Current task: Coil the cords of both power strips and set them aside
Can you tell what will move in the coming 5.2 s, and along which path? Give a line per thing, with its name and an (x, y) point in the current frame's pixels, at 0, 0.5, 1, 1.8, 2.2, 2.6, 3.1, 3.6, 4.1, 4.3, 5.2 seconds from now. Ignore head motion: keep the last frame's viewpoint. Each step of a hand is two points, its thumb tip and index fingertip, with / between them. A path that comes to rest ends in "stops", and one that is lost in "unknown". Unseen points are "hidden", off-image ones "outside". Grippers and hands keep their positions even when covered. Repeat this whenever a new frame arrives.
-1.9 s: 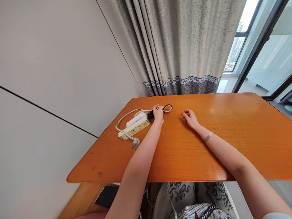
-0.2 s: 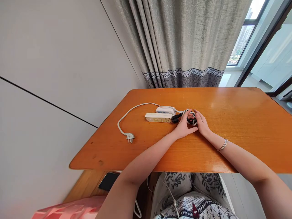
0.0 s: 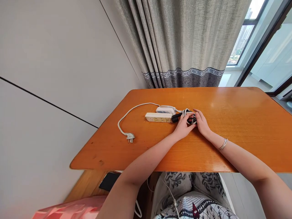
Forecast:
white power strip with white cord: (166, 109) (167, 109) (168, 109) (168, 108) (169, 108) (170, 108) (169, 109) (170, 109) stops
left hand: (195, 125)/(194, 114) (193, 123)/(194, 118) (194, 123)/(193, 117) (191, 122)/(191, 116) (189, 121)/(191, 117) (188, 121)/(191, 115) (192, 123)/(193, 118) (193, 129)/(199, 129) (191, 129)/(198, 127) (187, 123)/(190, 115) (182, 116)/(182, 106)
right hand: (194, 112)/(192, 110) (192, 113)/(191, 114) (190, 115)/(191, 111) (188, 121)/(188, 114) (187, 120)/(189, 111) (186, 120)/(188, 109) (193, 115)/(194, 109) (200, 107)/(200, 107) (240, 89)/(231, 96) (253, 91)/(242, 105) (205, 147)/(208, 153)

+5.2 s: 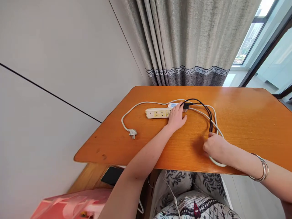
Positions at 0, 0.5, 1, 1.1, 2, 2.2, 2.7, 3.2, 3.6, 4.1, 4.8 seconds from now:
cream power strip with black cord: (159, 113) (156, 112) (181, 106) (181, 110) (186, 115) (189, 116) (180, 108) (187, 116) (188, 119) (188, 123) (177, 115)
white power strip with white cord: (175, 105) (183, 109) stops
left hand: (185, 115)/(185, 104) (180, 106)/(180, 97) (168, 74)/(169, 66) (174, 77)/(177, 70) (186, 82)/(186, 80) (195, 83)/(193, 93) (174, 72)/(177, 81) (198, 87)/(194, 99) (196, 86)/(189, 102) (179, 79)/(176, 95) (162, 68)/(161, 86)
right hand: (208, 147)/(210, 154) (213, 137)/(206, 137) (201, 107)/(194, 98) (194, 107)/(189, 91) (209, 79)/(203, 84) (208, 80)/(203, 81) (192, 112)/(190, 113) (196, 96)/(195, 92) (203, 89)/(199, 82) (203, 87)/(195, 83) (203, 84)/(200, 76)

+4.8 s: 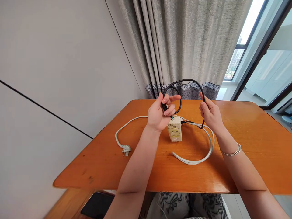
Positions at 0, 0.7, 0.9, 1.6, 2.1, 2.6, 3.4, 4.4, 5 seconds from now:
cream power strip with black cord: (175, 130) (173, 129) (174, 127) (171, 130) (172, 127) (172, 124) (173, 128) (176, 128) (180, 132)
left hand: (161, 88)/(161, 103) (164, 89)/(164, 106) (157, 86)/(157, 104) (160, 87)/(159, 105) (151, 86)/(153, 102) (143, 81)/(147, 99) (160, 86)/(162, 102) (160, 87)/(162, 104) (183, 97)/(182, 114)
right hand: (198, 101)/(195, 94) (213, 95)/(206, 87) (206, 99)/(194, 104) (193, 117)/(193, 117) (194, 127)/(193, 130) (193, 136)/(196, 137) (209, 95)/(202, 98) (192, 118)/(192, 112) (183, 131)/(183, 126)

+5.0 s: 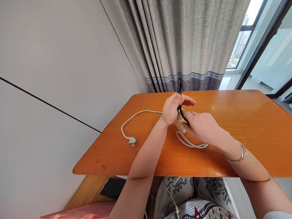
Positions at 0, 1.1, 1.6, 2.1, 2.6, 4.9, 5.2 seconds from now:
cream power strip with black cord: (181, 122) (180, 127) (182, 131) (183, 131) (183, 131) (184, 129) (189, 133)
left hand: (181, 87)/(181, 105) (176, 87)/(173, 104) (184, 94)/(180, 109) (182, 89)/(188, 105) (191, 91)/(191, 106) (186, 91)/(185, 101) (177, 88)/(182, 99)
right hand: (183, 121)/(184, 116) (199, 96)/(189, 87) (196, 97)/(191, 91) (199, 96)/(192, 95) (195, 99)/(195, 99) (202, 112)/(186, 100) (200, 95)/(197, 84)

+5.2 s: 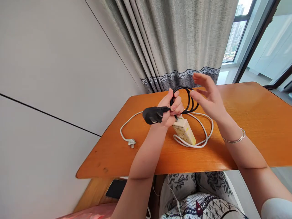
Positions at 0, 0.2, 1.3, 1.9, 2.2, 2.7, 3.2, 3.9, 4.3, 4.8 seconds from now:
cream power strip with black cord: (185, 131) (185, 135) (186, 133) (186, 133) (182, 128) (169, 113) (178, 99) (188, 98) (187, 99) (199, 87)
left hand: (170, 86)/(174, 97) (175, 91)/(177, 97) (172, 89)/(177, 97) (170, 86)/(179, 96) (159, 80)/(171, 93) (117, 71)/(138, 87) (153, 78)/(158, 91) (176, 90)/(185, 95) (176, 92)/(185, 95) (190, 98)/(188, 94)
right hand: (191, 92)/(189, 80) (187, 88)/(182, 96) (190, 83)/(190, 96) (191, 82)/(188, 95) (191, 85)/(182, 93) (177, 125)/(174, 114) (184, 106)/(190, 76) (187, 98)/(182, 95) (183, 99)/(183, 96) (202, 83)/(198, 87)

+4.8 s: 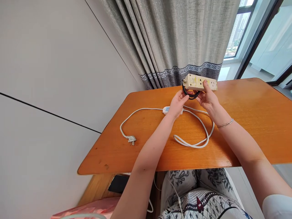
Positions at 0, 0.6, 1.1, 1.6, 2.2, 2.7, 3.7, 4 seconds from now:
cream power strip with black cord: (200, 83) (198, 87) (200, 86) (200, 86) (201, 83) (202, 84) (237, 91) (237, 91)
left hand: (191, 94)/(188, 90) (181, 90)/(182, 95) (192, 97)/(187, 94) (181, 90)/(185, 95) (193, 101)/(190, 93) (184, 93)/(187, 95) (185, 102)/(186, 100) (185, 101)/(186, 100)
right hand: (203, 79)/(199, 83) (200, 82)/(196, 86) (204, 80)/(200, 84) (202, 81)/(198, 84) (204, 79)/(200, 82) (203, 79)/(201, 83) (235, 88)/(242, 91) (234, 90)/(248, 91)

